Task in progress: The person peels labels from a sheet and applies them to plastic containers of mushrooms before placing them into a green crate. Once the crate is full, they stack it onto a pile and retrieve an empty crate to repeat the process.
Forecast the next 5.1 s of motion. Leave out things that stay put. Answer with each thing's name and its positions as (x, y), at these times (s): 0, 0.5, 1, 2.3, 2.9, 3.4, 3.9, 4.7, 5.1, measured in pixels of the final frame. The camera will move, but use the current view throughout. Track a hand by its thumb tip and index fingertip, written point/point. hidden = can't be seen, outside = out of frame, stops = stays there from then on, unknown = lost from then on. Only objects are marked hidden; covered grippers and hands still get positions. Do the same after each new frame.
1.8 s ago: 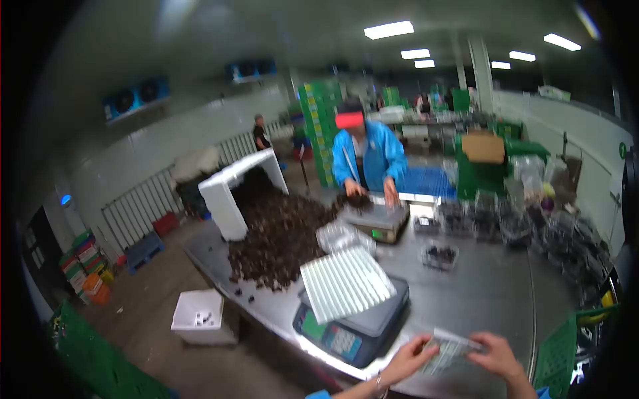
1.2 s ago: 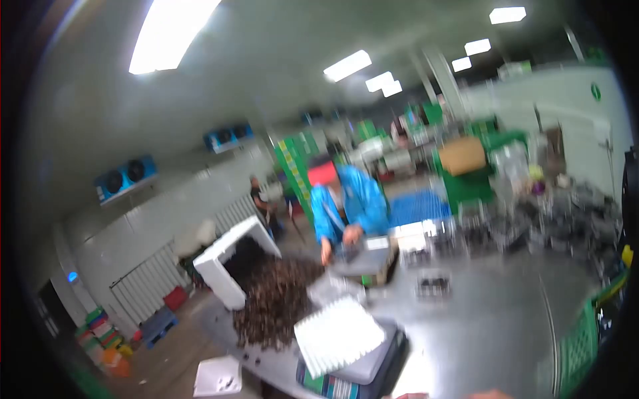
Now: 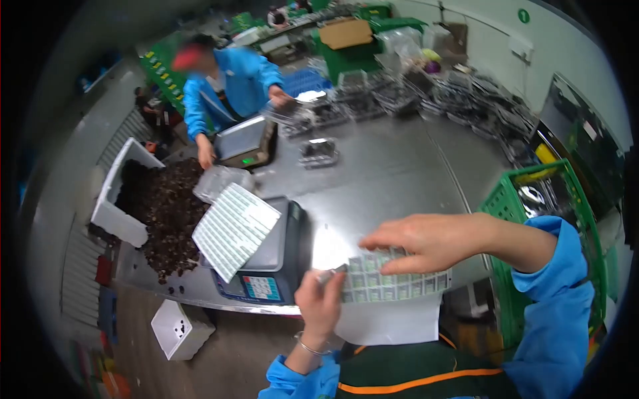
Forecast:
sheet of small green labels: (394, 277) (383, 277) (431, 267) (399, 308) (464, 317) (488, 311) (457, 304) (484, 304) (415, 196)
small green and white label: hidden hidden hidden hidden hidden (531, 263) (594, 247) (588, 264) (588, 264)
left hand: (337, 273)/(332, 277) (344, 277)/(340, 273) (414, 227)/(415, 226) (460, 235)/(455, 231) (516, 249)/(514, 246) (542, 264)/(539, 259) (532, 254)/(521, 260) (559, 253)/(554, 254) (400, 177)/(389, 170)
right hand: (387, 256)/(377, 243) (383, 261)/(378, 255) (480, 228)/(474, 220) (556, 201)/(558, 190) (568, 297)/(571, 280) (552, 267)/(551, 257) (600, 246)/(601, 241) (586, 276)/(587, 270) (571, 334)/(575, 330)

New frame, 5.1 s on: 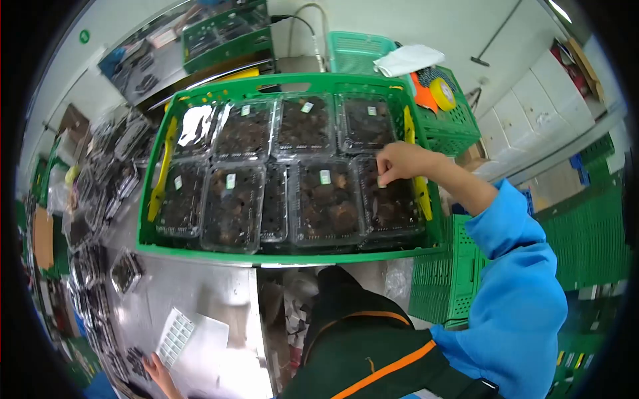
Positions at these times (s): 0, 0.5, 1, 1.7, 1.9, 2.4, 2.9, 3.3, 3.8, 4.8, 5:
green plastic crate: (287, 172) (299, 180) (317, 174) (295, 170) (246, 173) stops
clear plastic container of mushrooms: (389, 199) (389, 199) (389, 199) (399, 173) (348, 131) (166, 215) (147, 335) (149, 336) (147, 348) (144, 266) (172, 221)
left hand: (146, 352)/(142, 351) (158, 159)/(153, 164) (252, 148)/(257, 125) (383, 177)/(392, 152) (334, 135)/(334, 110) (155, 294)/(157, 237) unknown
right hand: (390, 180)/(387, 165) (418, 157)/(416, 148) (423, 161)/(428, 141) (439, 142)/(443, 123) (425, 136)/(411, 138) (138, 201)/(146, 199) (125, 321)/(122, 296) (148, 321)/(150, 313) (147, 339)/(152, 335) (120, 221)/(116, 221) (176, 186)/(172, 179)

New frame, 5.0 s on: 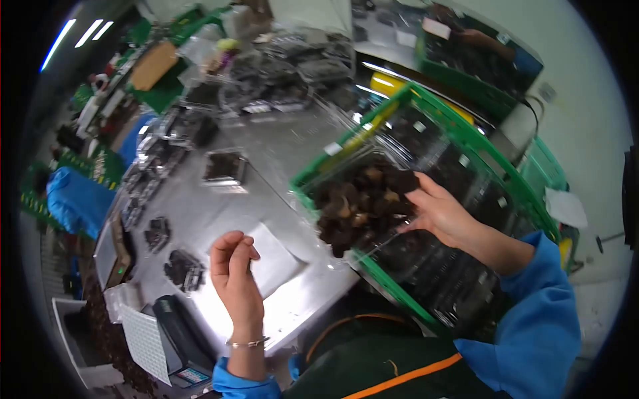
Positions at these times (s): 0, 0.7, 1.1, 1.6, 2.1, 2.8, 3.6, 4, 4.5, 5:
clear plastic container of mushrooms: (361, 204) (367, 198) (363, 196) (365, 193) (368, 208) (348, 193) (334, 212) (334, 229) stops
left hand: (250, 246)/(247, 232) (366, 231)/(371, 210) (362, 239)/(371, 217) (363, 235)/(371, 216) (347, 228)/(337, 207) (246, 160)/(268, 153) (302, 270)/(297, 253) (310, 287)/(306, 282) (306, 295)/(301, 287) (319, 298)/(310, 299)
right hand: (408, 193)/(397, 175) (404, 228)/(401, 191) (383, 225)/(382, 216) (389, 218)/(380, 212) (411, 200)/(404, 185) (405, 206)/(399, 186) (405, 232)/(396, 210) (411, 237)/(401, 213) (478, 194)/(472, 185) (444, 248)/(446, 208)

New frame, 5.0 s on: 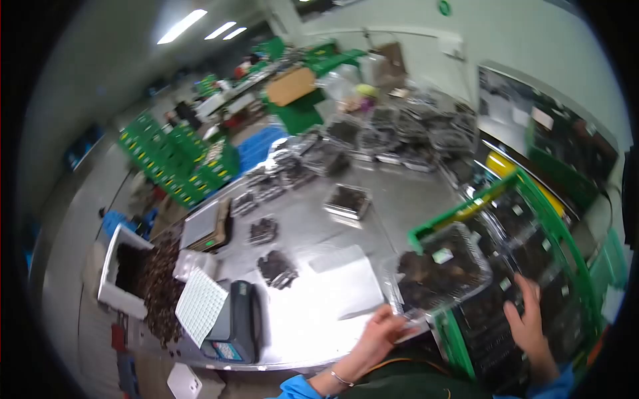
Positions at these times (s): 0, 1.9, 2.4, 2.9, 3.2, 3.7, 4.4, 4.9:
green plastic crate: (504, 279) (504, 279) (506, 283) (508, 287) (485, 300) (416, 329) (426, 317) (428, 313)
clear plastic container of mushrooms: (439, 271) (515, 323) hidden hidden hidden hidden hidden hidden
left hand: (404, 320)/(397, 319) (480, 337)/(500, 327) unknown
right hand: (506, 308)/(517, 277) (513, 373)/(523, 359) unknown

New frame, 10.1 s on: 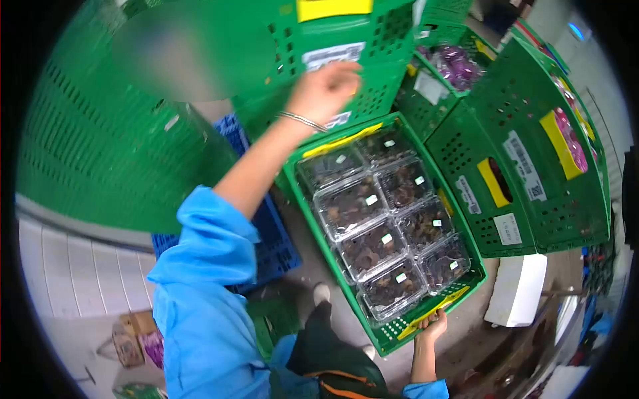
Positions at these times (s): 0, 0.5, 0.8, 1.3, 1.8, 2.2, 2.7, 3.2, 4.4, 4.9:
green plastic crate: (384, 229) (364, 249) (342, 299) hidden hidden hidden hidden hidden hidden hidden
green plastic crate: (272, 321) (272, 321) (272, 321) (221, 365) (229, 343) outside hidden hidden hidden hidden
left hand: (352, 92)/(350, 78) (366, 291)/(337, 280) (322, 365)/(317, 356) outside outside outside unknown
right hand: (441, 310)/(439, 313) (438, 306)/(439, 308) (377, 377)/(385, 378) (226, 365)/(218, 354) (229, 340)/(211, 332) outside unknown

